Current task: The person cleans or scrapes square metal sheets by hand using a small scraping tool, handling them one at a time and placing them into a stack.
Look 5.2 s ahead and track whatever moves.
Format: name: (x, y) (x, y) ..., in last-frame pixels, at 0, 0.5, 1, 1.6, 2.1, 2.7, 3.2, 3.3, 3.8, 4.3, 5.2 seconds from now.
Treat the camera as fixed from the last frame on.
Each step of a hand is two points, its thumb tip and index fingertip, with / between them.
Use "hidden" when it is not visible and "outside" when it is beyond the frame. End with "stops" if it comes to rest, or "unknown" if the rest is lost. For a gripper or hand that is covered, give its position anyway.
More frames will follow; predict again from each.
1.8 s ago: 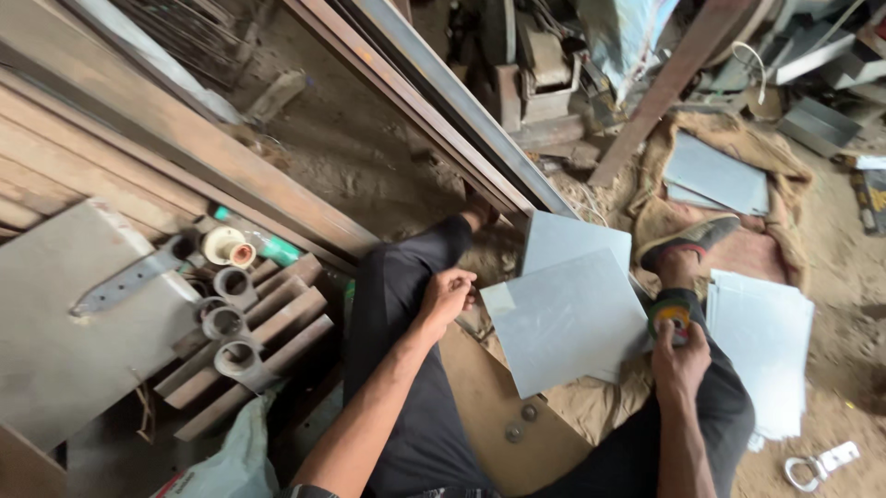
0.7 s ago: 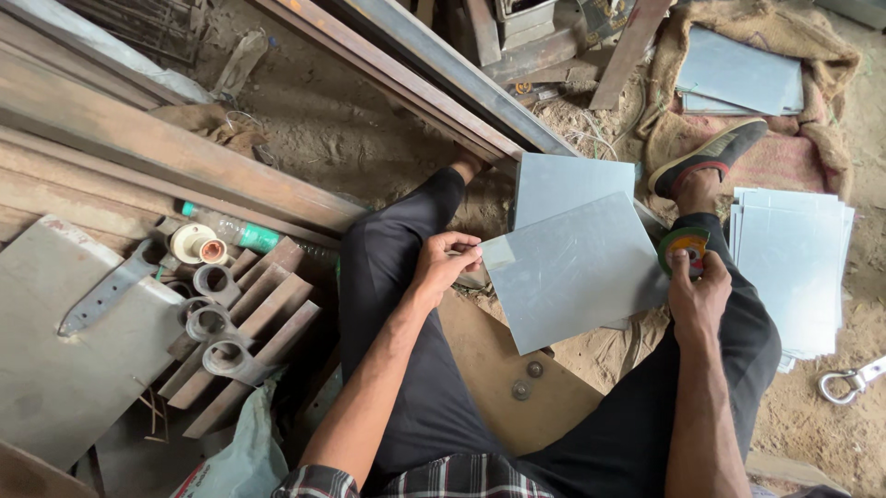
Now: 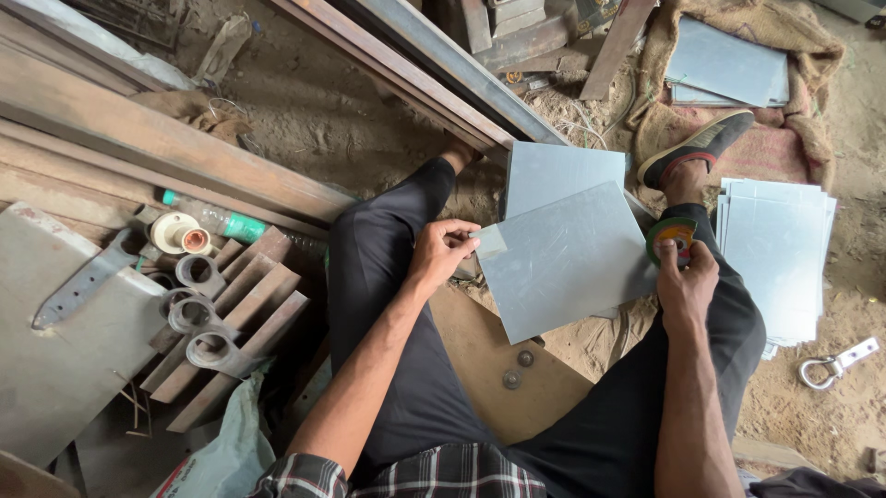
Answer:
large rectangular metal sheet: (563, 260) (563, 260) (563, 260) (563, 260) (563, 260) (563, 260) (563, 260) (563, 260) (558, 265) (560, 261) (587, 261)
broken green and orange cutting disc: (673, 241) (667, 240) (669, 238) (669, 247) (667, 238) (666, 238) (668, 245) (671, 245) (682, 239) (540, 237) (522, 218)
left hand: (478, 242)/(479, 228) (478, 241)/(478, 229) (460, 240)/(470, 227) (467, 243)/(470, 235) (458, 238)/(477, 216) (471, 231)/(492, 223) (482, 246)/(487, 230) (488, 247)/(491, 241) (492, 248)/(489, 248) (496, 249)/(489, 248) (499, 256)/(492, 255)
right hand: (667, 240)/(674, 262) (662, 239)/(669, 255) (665, 241)/(670, 256) (664, 246)/(668, 254) (663, 239)/(666, 250) (662, 239)/(668, 252) (664, 245)/(670, 263) (665, 245)/(670, 260) (678, 240)/(683, 245) (540, 249)/(543, 245) (520, 238)/(522, 233)

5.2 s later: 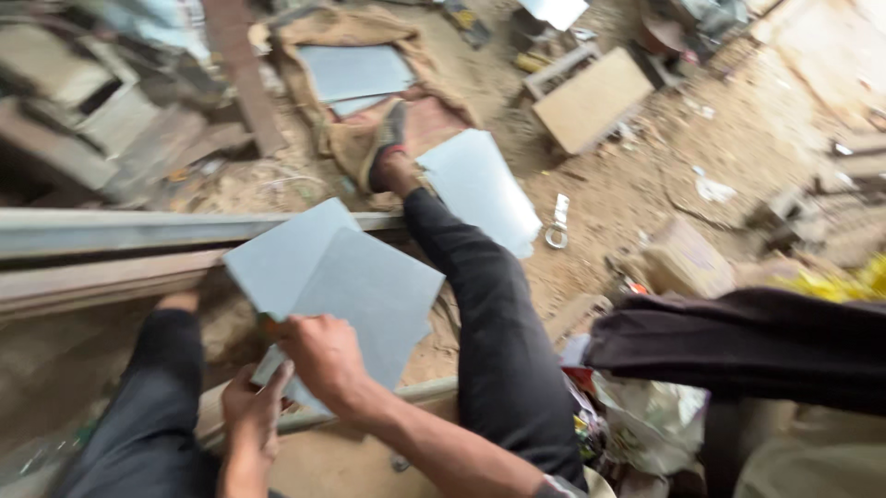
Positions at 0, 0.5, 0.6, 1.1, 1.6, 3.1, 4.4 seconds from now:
large rectangular metal sheet: (360, 313) (364, 310) (351, 315) (333, 328) (312, 332) (294, 339) (295, 334)
broken green and orange cutting disc: (270, 326) (270, 325) (275, 334) (286, 341) (274, 334) (270, 334) (261, 339)
left hand: (286, 365)/(280, 368) (278, 359)/(273, 366) (269, 363)/(264, 368) (287, 354)/(282, 361) (276, 358)/(270, 362) (270, 353)/(266, 357) (273, 351)/(265, 353)
right hand: (284, 346)/(283, 338) (280, 337)/(291, 337) (286, 350)/(288, 344) (286, 354)/(283, 342) (275, 350)/(296, 348) (274, 345)/(280, 339) (260, 349)/(253, 335)

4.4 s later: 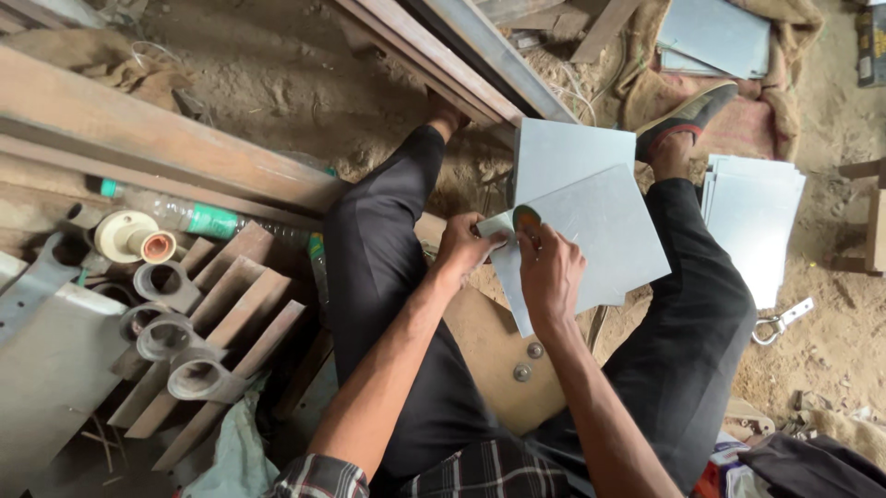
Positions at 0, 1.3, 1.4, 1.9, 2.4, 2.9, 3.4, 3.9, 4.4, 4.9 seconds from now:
large rectangular metal sheet: (581, 246) (607, 248) stops
small square metal template: (494, 227) (452, 223) (455, 237) (481, 249) (489, 256) (490, 251) (489, 251) (490, 250) (490, 250) (480, 234)
broken green and orange cutting disc: (526, 223) (662, 275) (668, 272) (668, 276) (661, 269) (660, 266) (661, 267) (661, 266) (662, 266) (667, 273)
left hand: (506, 235)/(498, 231) (460, 220)/(453, 216) (459, 234)/(457, 230) (488, 249)/(488, 245) (489, 258)/(487, 255) (481, 244)/(487, 247) (478, 242)/(485, 245) (483, 244)/(489, 249) (482, 246)/(487, 246) (474, 238)/(480, 232)
right hand: (521, 229)/(523, 215) (654, 279)/(663, 267) (657, 275)/(666, 265) (661, 273)/(657, 273) (654, 272)/(657, 262) (652, 269)/(654, 263) (653, 269)/(655, 260) (653, 269)/(655, 260) (652, 269)/(655, 262) (660, 278)/(667, 262)

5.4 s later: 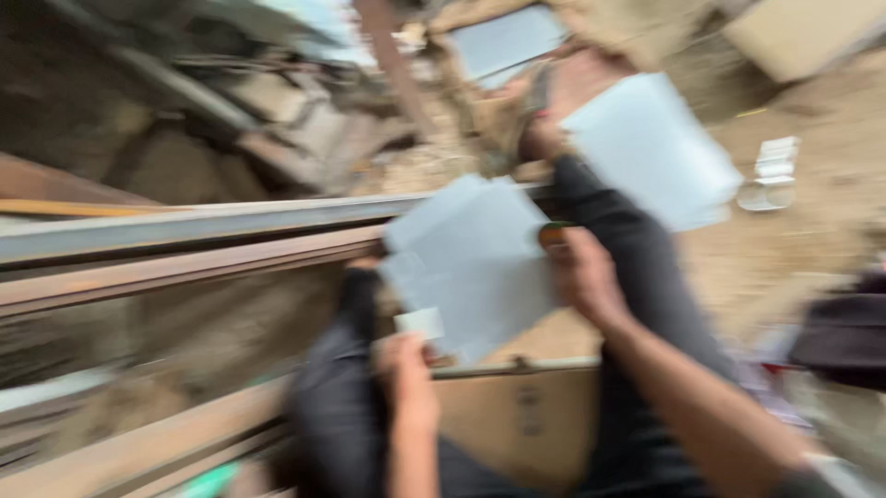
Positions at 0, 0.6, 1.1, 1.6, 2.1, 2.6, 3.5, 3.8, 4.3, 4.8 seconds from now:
small square metal template: (419, 325) (397, 338) (421, 327) (421, 325) (419, 325) (422, 322) (422, 321) (424, 322) (431, 328) (428, 322)
broken green and orange cutting disc: (555, 237) (532, 237) (531, 235) (523, 235) stops
left hand: (415, 338)/(421, 350) (388, 358)/(388, 347) (416, 343)/(417, 334) (420, 340)/(418, 333) (420, 343)/(417, 333) (419, 341)/(418, 330) (421, 340)/(419, 331) (417, 339)/(411, 330) (416, 340)/(413, 329) (423, 335)/(407, 327)
right hand: (557, 258)/(550, 242) (527, 247)/(530, 241) (525, 243)/(531, 245) (517, 242)/(521, 242) (520, 238)/(519, 235) (520, 240)/(522, 237) (521, 239)/(523, 238) (522, 240)/(523, 238) (520, 238)/(521, 236) (518, 237)/(519, 232)

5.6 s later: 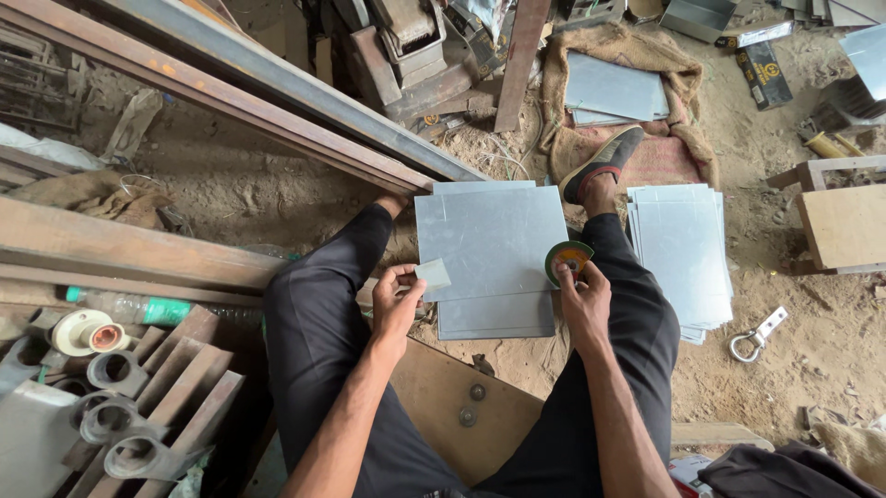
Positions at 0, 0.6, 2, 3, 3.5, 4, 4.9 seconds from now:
left hand: (423, 282)/(416, 272) (424, 281)/(420, 276) (428, 283)/(426, 279) (433, 287)/(425, 280) (425, 281)/(425, 282) (425, 281)/(427, 282) (431, 304)/(422, 291)

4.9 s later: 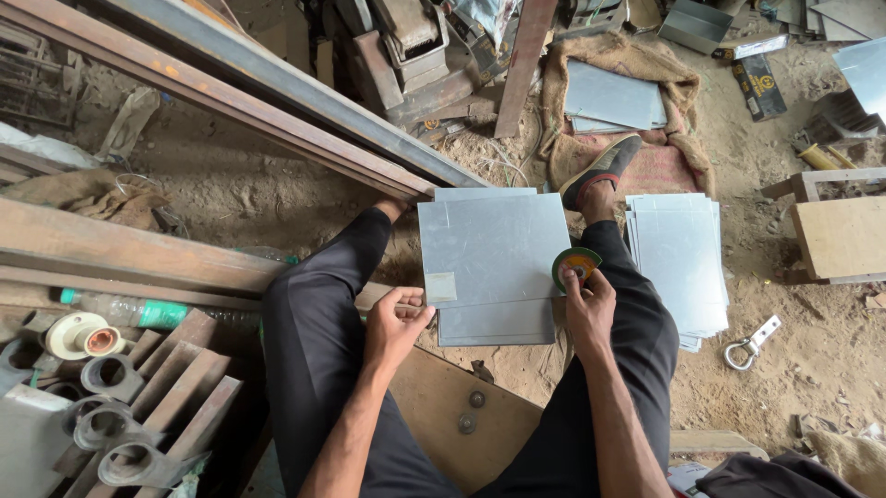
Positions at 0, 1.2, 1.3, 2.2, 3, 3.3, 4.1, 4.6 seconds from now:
broken green and orange cutting disc: (576, 268) (580, 267) (580, 267) (582, 268) (580, 269) (581, 264) (507, 270) (507, 270)
left hand: (431, 308)/(422, 294) (436, 295)/(430, 289) (436, 295)/(430, 289) (429, 288)/(428, 289) (431, 289)/(430, 290) stops
right hand: (568, 268)/(567, 265) (573, 268)/(570, 264) (573, 268)/(572, 264) (574, 268)/(575, 265) (573, 269)/(573, 268) (573, 271)/(579, 264) (428, 318)/(418, 279) (431, 315)/(430, 275)

